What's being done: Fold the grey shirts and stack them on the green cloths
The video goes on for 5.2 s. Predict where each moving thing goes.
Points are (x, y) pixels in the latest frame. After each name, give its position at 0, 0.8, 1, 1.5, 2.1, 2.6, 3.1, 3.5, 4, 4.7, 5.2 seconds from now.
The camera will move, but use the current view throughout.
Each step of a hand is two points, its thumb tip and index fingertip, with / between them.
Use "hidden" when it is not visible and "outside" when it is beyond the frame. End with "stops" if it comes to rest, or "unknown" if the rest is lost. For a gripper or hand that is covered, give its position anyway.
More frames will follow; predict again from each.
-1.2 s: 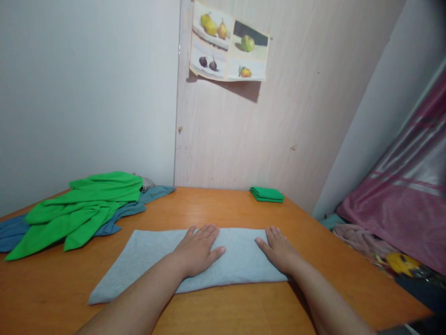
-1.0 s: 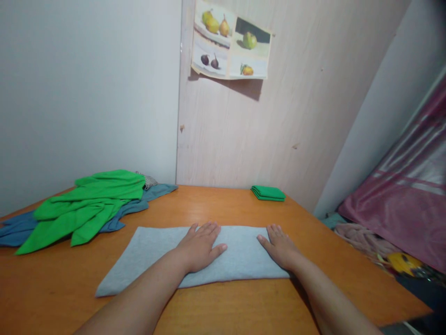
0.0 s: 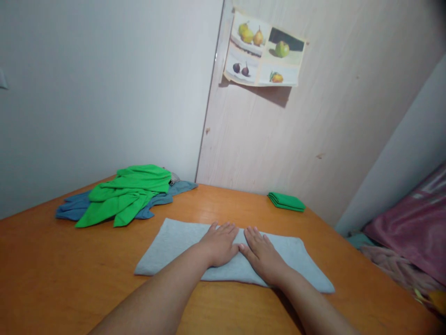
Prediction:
left hand: (240, 246)/(240, 231) (229, 234)/(232, 222) (228, 235)/(230, 224) (216, 247)/(205, 228) (205, 245)/(191, 225) (199, 244)/(184, 224) (192, 240)/(179, 223) (197, 246)/(186, 227) unknown
right hand: (241, 246)/(245, 231) (230, 250)/(233, 233) (229, 251)/(233, 233) (228, 250)/(232, 233) (228, 251)/(232, 233) (228, 250)/(232, 233) (228, 250)/(232, 233) (228, 250)/(232, 233) (229, 254)/(232, 235) unknown

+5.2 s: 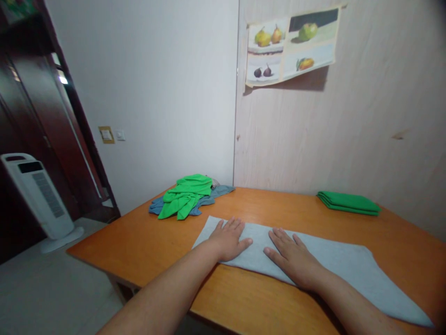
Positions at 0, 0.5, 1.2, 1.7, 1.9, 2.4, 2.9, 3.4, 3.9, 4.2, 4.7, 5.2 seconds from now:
light grey shirt: (275, 253) (275, 253) (275, 253) (278, 255) (277, 254) (279, 254) (288, 257) (307, 263) stops
left hand: (252, 241)/(244, 225) (260, 241)/(256, 226) (212, 218)/(212, 221) (215, 230)/(205, 227) (214, 233)/(205, 228) (217, 225)/(210, 227) (227, 221)/(226, 221) (255, 231)/(253, 231) (264, 240)/(259, 240) (263, 240)/(260, 239) (264, 232)/(259, 240) (258, 232)/(259, 231)

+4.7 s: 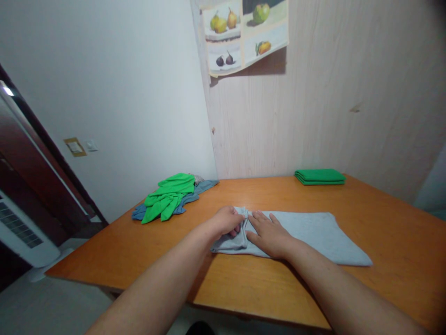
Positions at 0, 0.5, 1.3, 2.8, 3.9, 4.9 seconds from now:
left hand: (243, 218)/(239, 226) (238, 218)/(240, 218) (245, 223)/(249, 214) (255, 234)/(252, 217) (258, 239)/(250, 215) (258, 238)/(250, 214)
right hand: (246, 233)/(249, 217) (247, 232)/(249, 217) (247, 234)/(249, 219) (263, 211)/(261, 210) (279, 228)/(288, 215) (329, 233)/(341, 235)

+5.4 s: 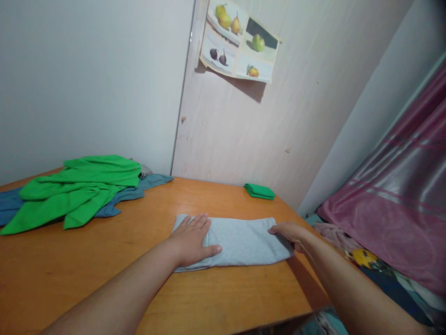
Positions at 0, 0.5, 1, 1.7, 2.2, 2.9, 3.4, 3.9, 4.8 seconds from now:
light grey shirt: (234, 242) (225, 241) (219, 243) (217, 243) (216, 244) (217, 244) (216, 244) (216, 243) (211, 245)
left hand: (221, 249)/(210, 222) (223, 250)/(212, 223) (223, 250)/(212, 222) (223, 250)/(212, 223) (222, 250)/(212, 223) (223, 251)/(212, 223) (223, 250)/(213, 223) (222, 247)/(213, 223) (200, 220)/(196, 218)
right hand: (269, 231)/(269, 234) (249, 229)/(248, 225) (227, 236)/(228, 232) (226, 230)/(221, 222) (218, 233)/(218, 222) (237, 236)/(235, 236) (233, 257)/(229, 238) (229, 234)/(229, 225) (225, 228)/(225, 220)

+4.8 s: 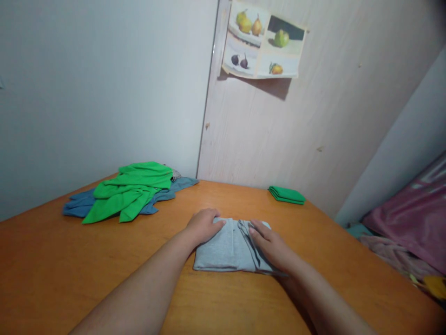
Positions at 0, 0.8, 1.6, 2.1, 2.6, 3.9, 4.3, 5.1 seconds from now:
light grey shirt: (236, 247) (239, 261) (237, 258) (222, 261) (219, 266) (236, 244) (229, 238) (226, 238)
left hand: (225, 221)/(221, 219) (224, 232)/(214, 231) (226, 234)/(215, 232) (210, 235)/(209, 235) (210, 214)/(207, 220) (231, 246)/(235, 229) (244, 260)/(248, 239) (241, 258)/(248, 239)
right hand: (251, 232)/(250, 223) (278, 254)/(290, 260) (268, 249)/(273, 226) (226, 303)/(208, 291) (223, 313)/(212, 293) (266, 253)/(260, 255) (264, 248)/(263, 252) (253, 239)/(257, 242)

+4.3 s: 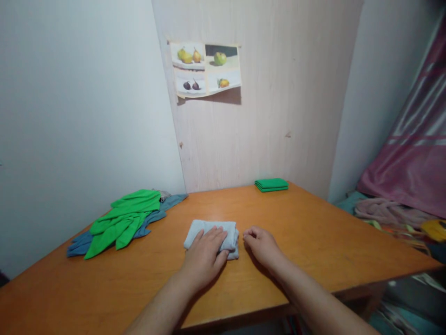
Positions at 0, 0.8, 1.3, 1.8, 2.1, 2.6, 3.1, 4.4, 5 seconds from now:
left hand: (226, 254)/(229, 236) (224, 253)/(228, 235) (224, 257)/(233, 238) (228, 257)/(235, 243) (228, 258)/(235, 243) (227, 259)/(235, 244) (228, 258)/(234, 243) (192, 255)/(193, 238) (190, 257)/(189, 244)
right hand: (245, 239)/(244, 243) (237, 235)/(239, 236) (234, 233)/(235, 234) (236, 227)/(237, 235) (237, 227)/(239, 235) (235, 228)/(234, 234) (236, 225)/(233, 222) unknown

